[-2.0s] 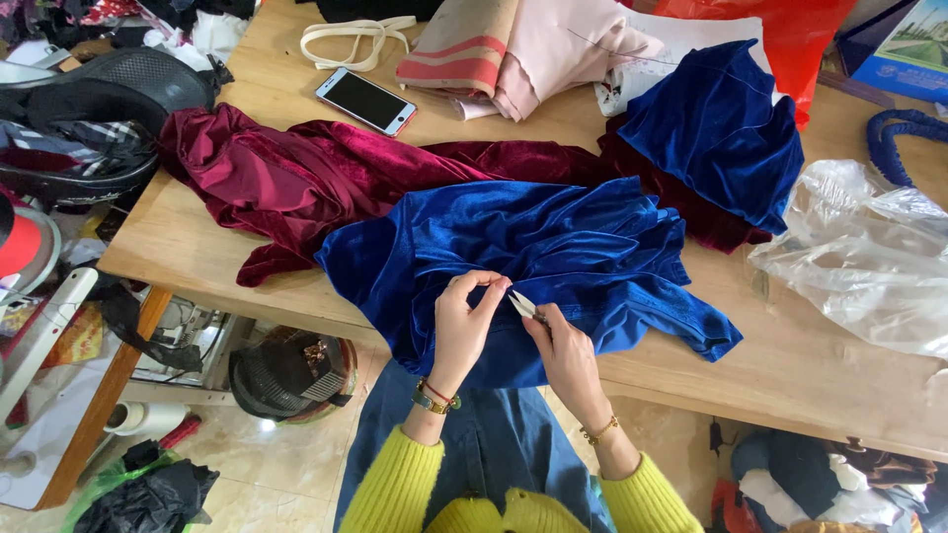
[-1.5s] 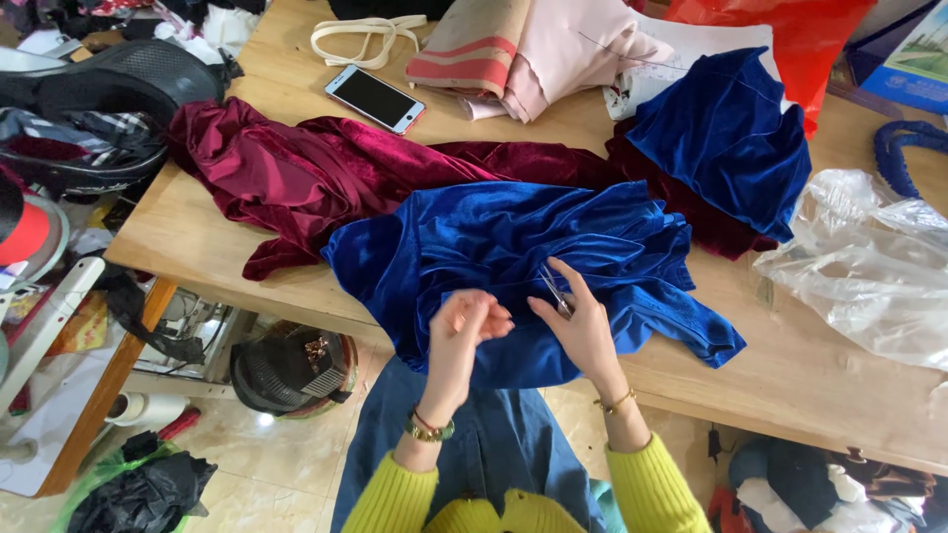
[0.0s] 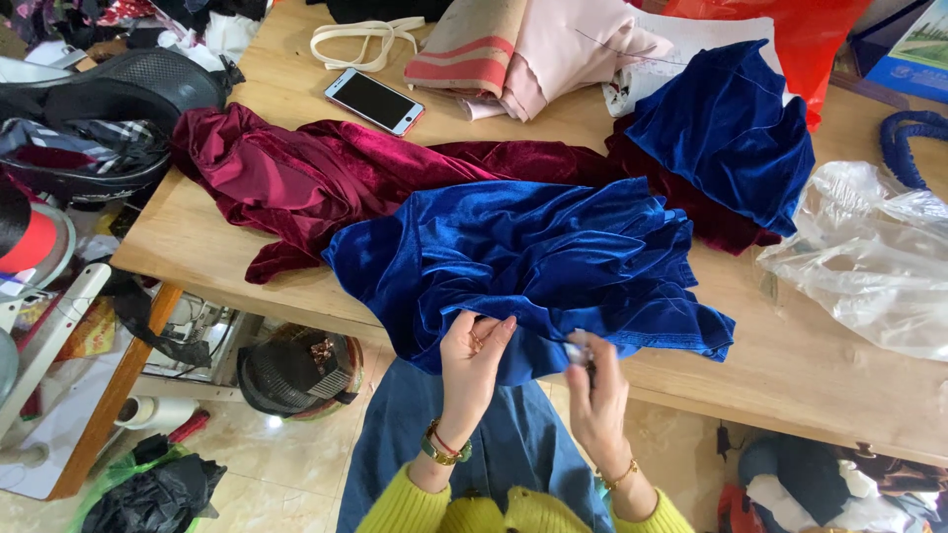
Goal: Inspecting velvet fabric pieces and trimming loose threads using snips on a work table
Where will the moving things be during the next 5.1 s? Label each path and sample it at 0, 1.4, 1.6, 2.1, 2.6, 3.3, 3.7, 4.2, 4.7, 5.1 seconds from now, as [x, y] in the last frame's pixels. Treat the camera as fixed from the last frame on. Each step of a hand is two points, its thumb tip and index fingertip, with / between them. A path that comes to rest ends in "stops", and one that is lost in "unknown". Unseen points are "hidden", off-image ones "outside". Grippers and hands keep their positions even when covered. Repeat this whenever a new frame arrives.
metal thread snips: [579, 357] [594, 344] [623, 333] [631, 342] [613, 345] [590, 349] [595, 347] [567, 366] stops
left hand: [513, 321]/[487, 343] [506, 322]/[497, 306] [498, 317]/[488, 305] [575, 346]/[575, 304] [534, 322]/[538, 329] [530, 333]/[534, 342] [531, 334]/[534, 342] [537, 335]/[541, 341] stops
right hand: [573, 368]/[575, 337] [568, 347]/[582, 319] [603, 337]/[608, 325] [599, 326]/[601, 323] [642, 340]/[634, 321] [581, 356]/[594, 355] [587, 352]/[596, 355] [568, 374]/[566, 382] stops

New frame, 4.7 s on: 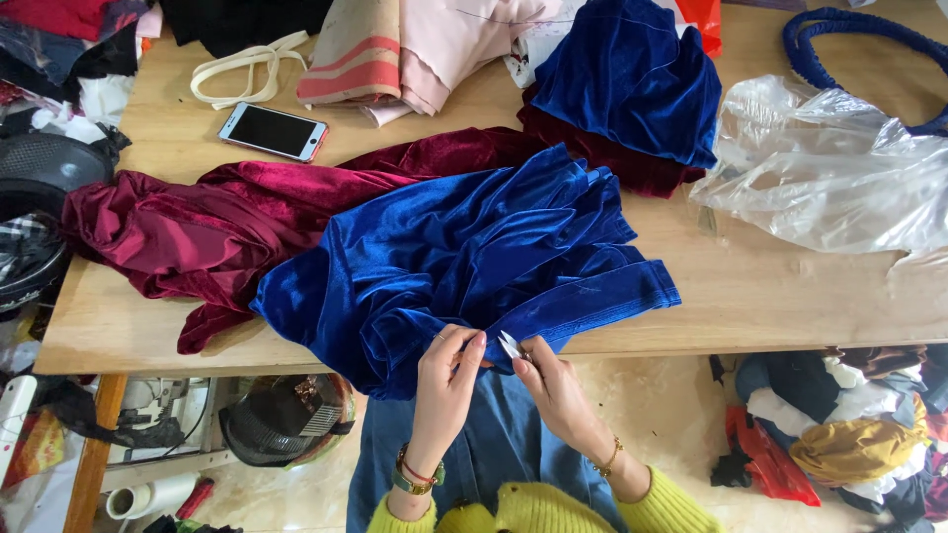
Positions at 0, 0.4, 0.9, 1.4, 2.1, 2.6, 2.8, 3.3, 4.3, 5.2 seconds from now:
blue velvet garment: [456, 266] [457, 267] [459, 263] [461, 268] [464, 266] [463, 268] [468, 267] [469, 267] [477, 267] [477, 267]
metal thread snips: [517, 351] [517, 353] [509, 383] [596, 347] [601, 325] [601, 325] [589, 331] [561, 342] [606, 358] [596, 366]
left hand: [480, 339]/[489, 341] [482, 339]/[490, 340] [469, 324]/[461, 311] [561, 316]/[556, 304] [574, 319]/[565, 325] [574, 320]/[564, 325] [564, 315]/[557, 319] [538, 307]/[535, 311] [562, 331]/[565, 335] [558, 335]/[566, 332]
right hand: [518, 361]/[523, 369] [521, 360]/[522, 373] [513, 396]/[513, 390] [592, 358]/[594, 355] [586, 333]/[604, 334] [592, 332]/[601, 339] [585, 342]/[592, 345] [557, 352]/[567, 363] [592, 352]/[574, 353] [574, 355]/[565, 359]

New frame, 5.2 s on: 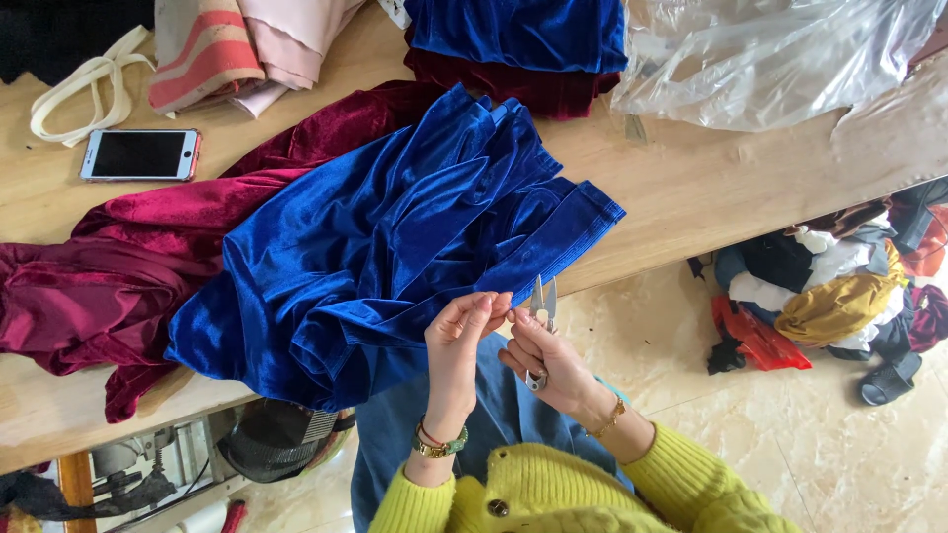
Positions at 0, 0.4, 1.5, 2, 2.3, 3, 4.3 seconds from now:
blue velvet garment: [394, 249] [394, 249] [392, 251] [391, 250] [391, 250] [391, 251] [367, 251]
metal thread snips: [542, 317] [539, 315] [565, 314] [545, 290] [541, 291] [539, 295] [533, 344]
left hand: [489, 300]/[499, 293] [486, 300]/[498, 287] [520, 275]/[509, 261] [507, 277]/[511, 273] [508, 282]/[512, 277] [508, 283]/[512, 280] [423, 287]/[417, 266]
right hand: [518, 312]/[509, 319] [514, 313]/[508, 318] [567, 303]/[540, 301] [536, 303]/[549, 303] [534, 303]/[548, 302] [534, 307]/[548, 306] [505, 331]/[508, 296]

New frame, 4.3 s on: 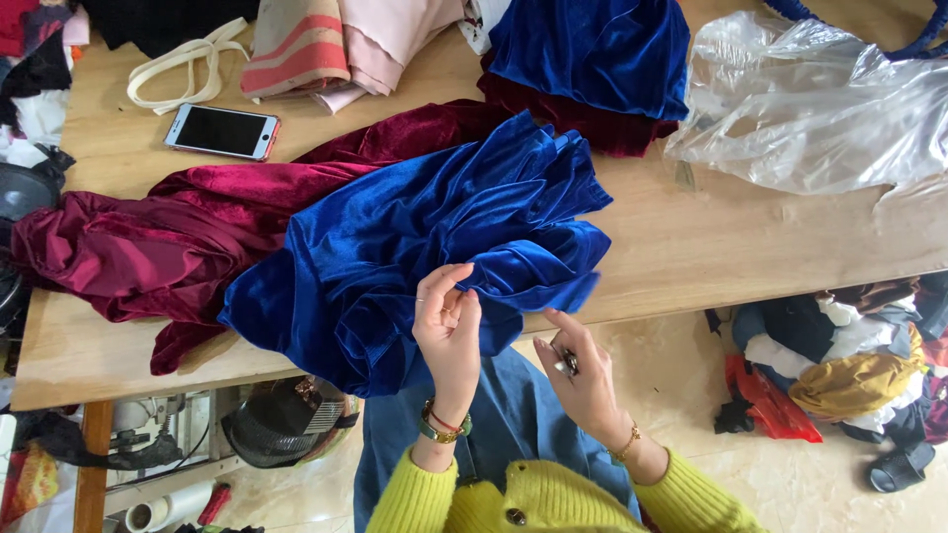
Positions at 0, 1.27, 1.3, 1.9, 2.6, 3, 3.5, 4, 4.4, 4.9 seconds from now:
blue velvet garment: [422, 249] [418, 252] [417, 252] [415, 252] [412, 255] [410, 254] [415, 254] [413, 257] [412, 256] [449, 216]
metal thread snips: [566, 361] [521, 417] [520, 413] [541, 297] [551, 288] [538, 309] [522, 304] [520, 302] [541, 290] [540, 311]
left hand: [472, 289]/[471, 268] [470, 300]/[457, 260] [469, 301]/[457, 261] [469, 306]/[460, 276] [507, 310]/[498, 306] [484, 303]/[488, 303] [486, 308]/[493, 299] [487, 310]/[495, 306] [498, 315]/[502, 309] [480, 313]/[468, 319]
right hand: [539, 344]/[549, 311] [489, 390]/[487, 381] [494, 385]/[490, 376] [516, 292]/[519, 295] [521, 288]/[523, 292] [525, 317]/[533, 302] [516, 313]/[525, 309] [513, 314]/[520, 310] [535, 299]/[527, 284] [527, 315]/[524, 295]

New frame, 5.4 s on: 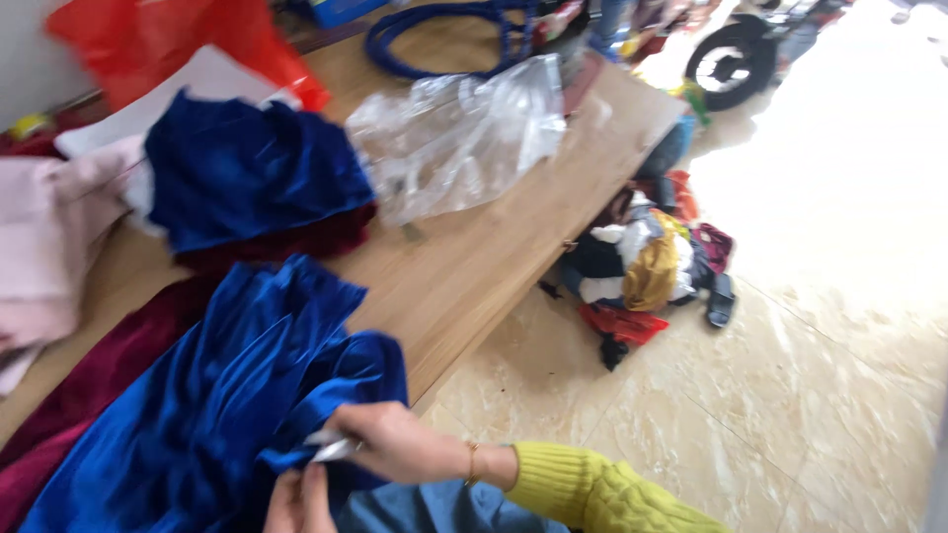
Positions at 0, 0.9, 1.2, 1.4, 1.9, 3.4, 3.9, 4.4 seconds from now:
blue velvet garment: [222, 407] [175, 489] [174, 485] [171, 489] [170, 490] [161, 494] stops
metal thread snips: [338, 447] [342, 422] [354, 416] [352, 418] [347, 417] [347, 478] [352, 473] [344, 465]
left hand: [318, 472]/[318, 472] [296, 473]/[309, 477] [304, 474]/[266, 457] [299, 477]/[275, 456] [300, 476]/[282, 460] [283, 485]/[277, 466] [281, 486]/[278, 466] [288, 483]/[290, 469]
right hand: [335, 451]/[332, 446] [316, 445]/[296, 440] [324, 445]/[318, 432] [320, 442]/[313, 443] [318, 440]/[320, 449] [327, 465]/[343, 492] [334, 461]/[349, 487] [332, 461]/[359, 483]

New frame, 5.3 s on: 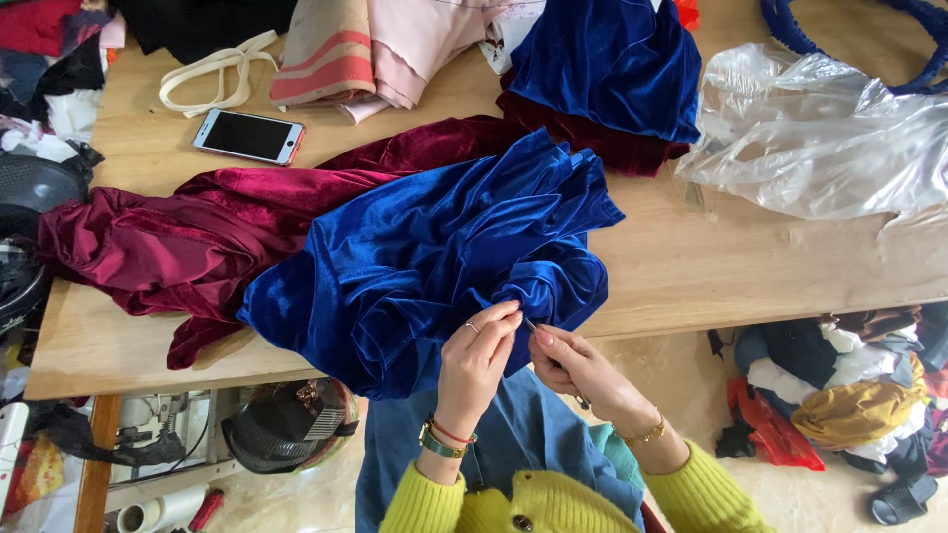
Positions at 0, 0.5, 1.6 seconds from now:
metal thread snips: [541, 338] [538, 336] [560, 317]
left hand: [516, 320]/[525, 314] [517, 319]/[527, 316] [504, 314]/[495, 310]
right hand: [537, 330]/[549, 364] [536, 331]/[550, 364] [526, 310]/[535, 315]

